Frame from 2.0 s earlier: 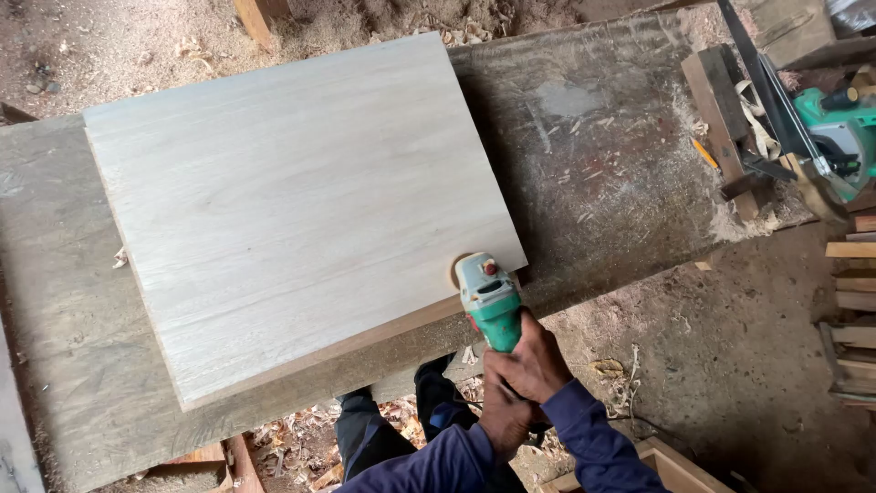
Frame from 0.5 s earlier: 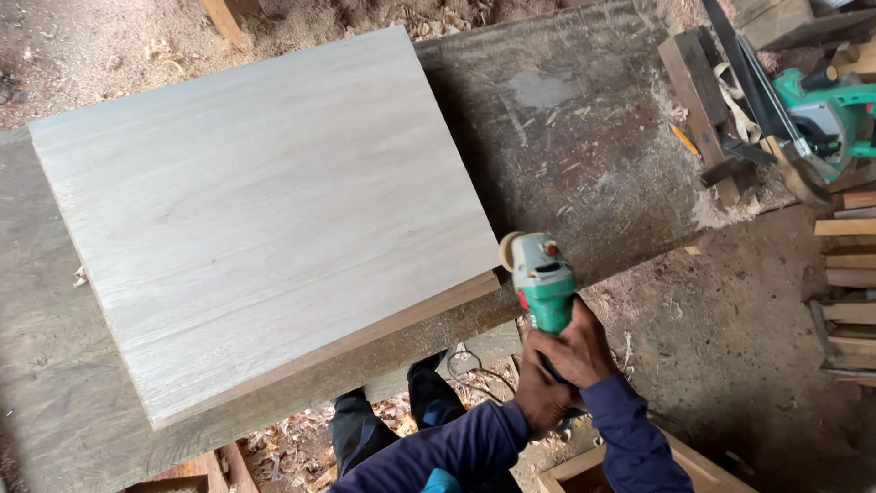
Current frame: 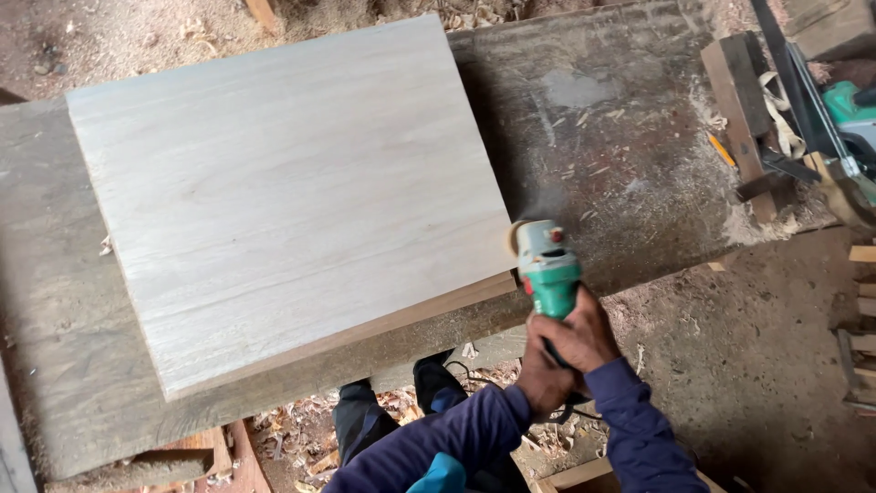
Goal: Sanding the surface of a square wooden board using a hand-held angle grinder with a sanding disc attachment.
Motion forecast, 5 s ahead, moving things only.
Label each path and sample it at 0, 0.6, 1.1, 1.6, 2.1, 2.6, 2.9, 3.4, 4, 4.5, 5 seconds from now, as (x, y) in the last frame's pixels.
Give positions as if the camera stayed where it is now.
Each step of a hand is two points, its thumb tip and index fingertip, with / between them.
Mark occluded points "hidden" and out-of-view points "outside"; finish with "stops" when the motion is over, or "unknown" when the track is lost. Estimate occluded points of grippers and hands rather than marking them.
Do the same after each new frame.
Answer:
green angle grinder with sanding disc: (550, 278) (397, 351) (223, 437) (225, 429) (273, 414) (207, 425) (204, 420) (260, 392) (357, 362) (332, 383) (223, 436)
left hand: (592, 376)/(561, 303) (474, 455)/(416, 361) outside/(275, 442) outside/(269, 431) outside/(305, 414) outside/(257, 431) outside/(255, 422) outside/(296, 398) (413, 480)/(371, 372) outside/(366, 400) outside/(278, 444)
right hand: (535, 322)/(547, 296) (386, 413)/(398, 365) outside/(219, 456) outside/(222, 442) (253, 483)/(267, 424) outside/(201, 442) outside/(202, 433) (242, 456)/(262, 405) (342, 421)/(360, 380) (301, 454)/(322, 408) outside/(227, 445)

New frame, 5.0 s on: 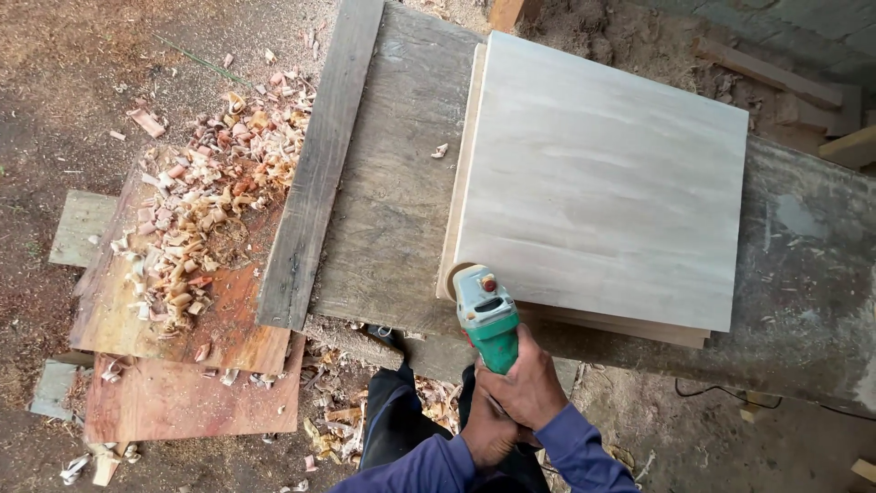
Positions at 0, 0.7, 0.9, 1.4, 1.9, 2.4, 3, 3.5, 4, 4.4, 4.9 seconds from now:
green angle grinder with sanding disc: (490, 325) (563, 338) (592, 343) (640, 350) (530, 335) (533, 340) (634, 363) (657, 356) (495, 312) (558, 326) (657, 360)
left hand: (544, 434)/(513, 353) (604, 454)/(577, 369) (632, 457)/(598, 370) (670, 461)/(641, 370) (576, 439)/(560, 374) (582, 450)/(551, 373) (674, 468)/(643, 385) (671, 468)/(649, 384) (547, 422)/(517, 348) (604, 438)/(578, 379) (692, 464)/(666, 398)
right hand: (479, 364)/(500, 333) (547, 381)/(564, 349) (577, 385)/(591, 353) (620, 389)/(630, 367) (518, 379)/(533, 346) (524, 378)/(542, 345) (618, 403)/(632, 372) (634, 391)/(647, 368) (499, 358)/(514, 325) (549, 372)/(565, 340) (644, 396)/(659, 374)

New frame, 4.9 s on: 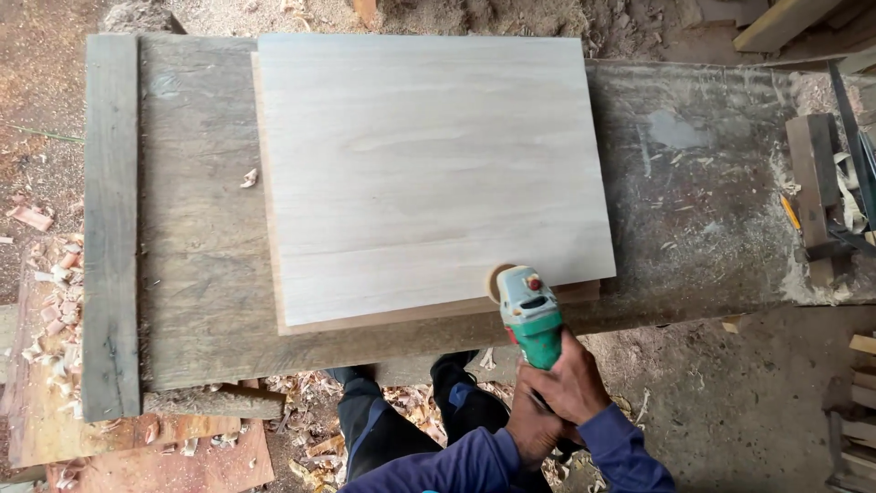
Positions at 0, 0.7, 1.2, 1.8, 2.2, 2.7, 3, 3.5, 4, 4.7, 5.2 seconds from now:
green angle grinder with sanding disc: (534, 323) (653, 297) (498, 299) (593, 275) (651, 258) (609, 274) (633, 272) (518, 262) (603, 259) (373, 256) (345, 253)
left hand: (585, 427)/(556, 360) (681, 401)/(659, 335) (568, 391)/(533, 332) (641, 371)/(622, 311) (680, 357)/(651, 289) (654, 369)/(624, 296) (655, 376)/(634, 308) (580, 354)/(552, 300) (638, 360)/(612, 306) (455, 350)/(426, 293) (424, 350)/(391, 286)
right hand: (520, 368)/(540, 338) (635, 338)/(645, 318) (507, 345)/(520, 311) (584, 318)/(594, 294) (635, 296)/(648, 279) (600, 315)/(610, 293) (617, 308)/(631, 292) (516, 305)/(534, 276) (595, 297)/(601, 278) (370, 299)/(388, 263) (341, 295)/(363, 258)

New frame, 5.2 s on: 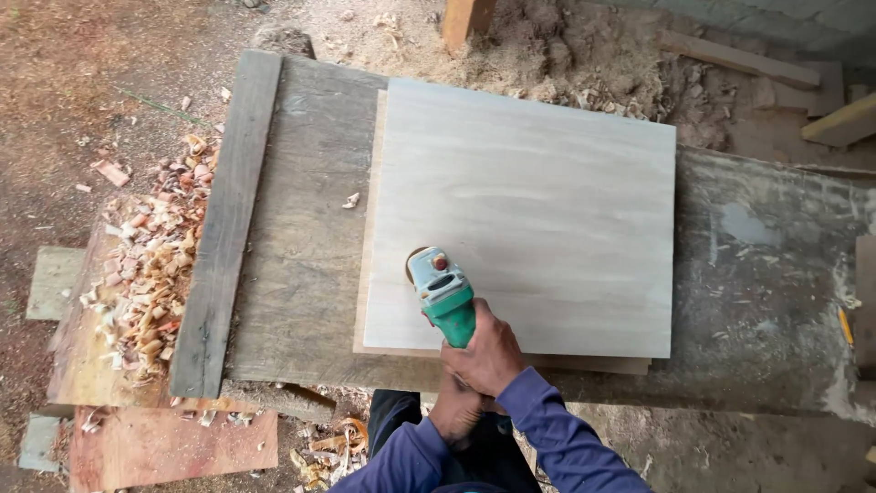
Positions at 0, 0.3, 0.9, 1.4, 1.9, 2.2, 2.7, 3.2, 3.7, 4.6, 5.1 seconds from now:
green angle grinder with sanding disc: (446, 300) (504, 295) (545, 299) (438, 282) (508, 281) (497, 280) (467, 286) (492, 286) (530, 289) (646, 304) (679, 302)
left hand: (506, 408)/(476, 335) (552, 401)/(523, 342) (573, 413)/(559, 352) (490, 393)/(467, 323) (539, 390)/(518, 319) (530, 393)/(508, 321) (515, 390)/(486, 325) (532, 395)/(508, 333) (564, 397)/(537, 318) (669, 407)/(649, 338) (687, 404)/(678, 344)
right hand: (444, 344)/(466, 310) (497, 337)/(515, 309) (525, 340)/(544, 317) (432, 323)/(454, 295) (489, 318)/(512, 294) (478, 319)/(500, 295) (455, 326)/(477, 299) (478, 328)/(500, 300) (513, 327)/(534, 304) (628, 338)/(640, 321) (657, 334)/(669, 322)

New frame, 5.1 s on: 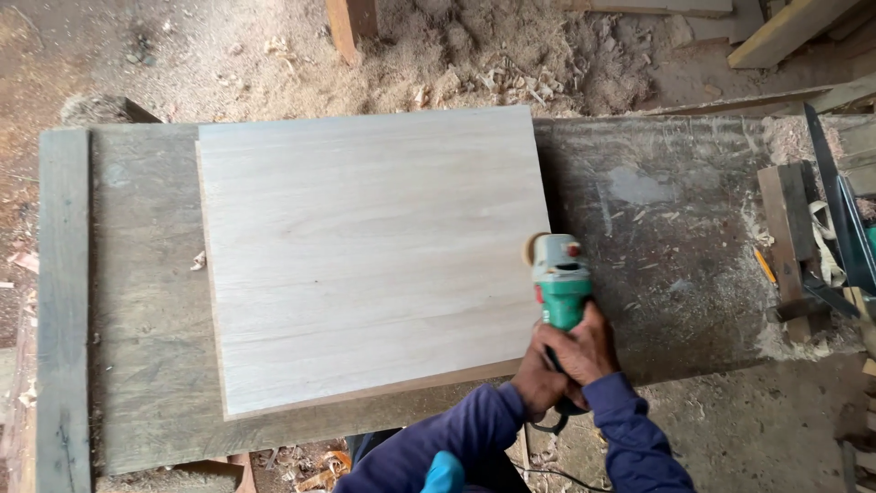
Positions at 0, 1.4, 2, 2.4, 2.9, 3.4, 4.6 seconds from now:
green angle grinder with sanding disc: (563, 285) (590, 260) (675, 299) (644, 325) (631, 311) (600, 296) (407, 214)
pale square wooden board: (379, 248) (379, 248) (385, 251) (389, 256) (386, 254) (381, 258) (393, 307)
left hand: (585, 392)/(571, 329) (599, 364)/(580, 289) (456, 143)/(429, 96) (408, 196)/(376, 150) (435, 188)/(411, 134) (398, 153)/(354, 108) (440, 308)/(425, 244)
right hand: (539, 326)/(557, 308) (566, 295)/(581, 275) (644, 320)/(660, 306) (611, 362)/(626, 333) (598, 353)/(594, 335) (564, 326)/(587, 307) (390, 252)/(414, 233)

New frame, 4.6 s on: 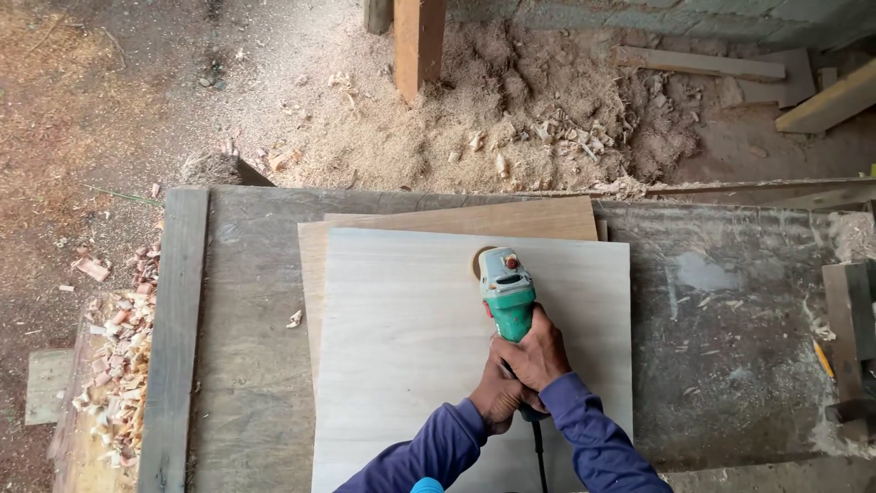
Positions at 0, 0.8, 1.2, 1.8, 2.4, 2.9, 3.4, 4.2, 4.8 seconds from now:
green angle grinder with sanding disc: (509, 299) (555, 292) (568, 292) (605, 295) (613, 305) (476, 325) (535, 323) (615, 322) (591, 319)
left hand: (543, 399)/(522, 326) (583, 396)/(567, 337) (590, 392)/(574, 337) (626, 396)/(615, 339) (624, 411)/(616, 355) (521, 426)/(505, 370) (570, 428)/(558, 368) (633, 424)/(622, 366) (611, 423)/(607, 377)
right hand: (495, 338)/(515, 317) (538, 330)/(556, 311) (553, 329)/(571, 312) (586, 332)/(600, 316) (593, 343)/(610, 333) (472, 368)/(494, 340) (524, 367)/(543, 346) (599, 361)/(615, 345) (581, 358)/(597, 341)

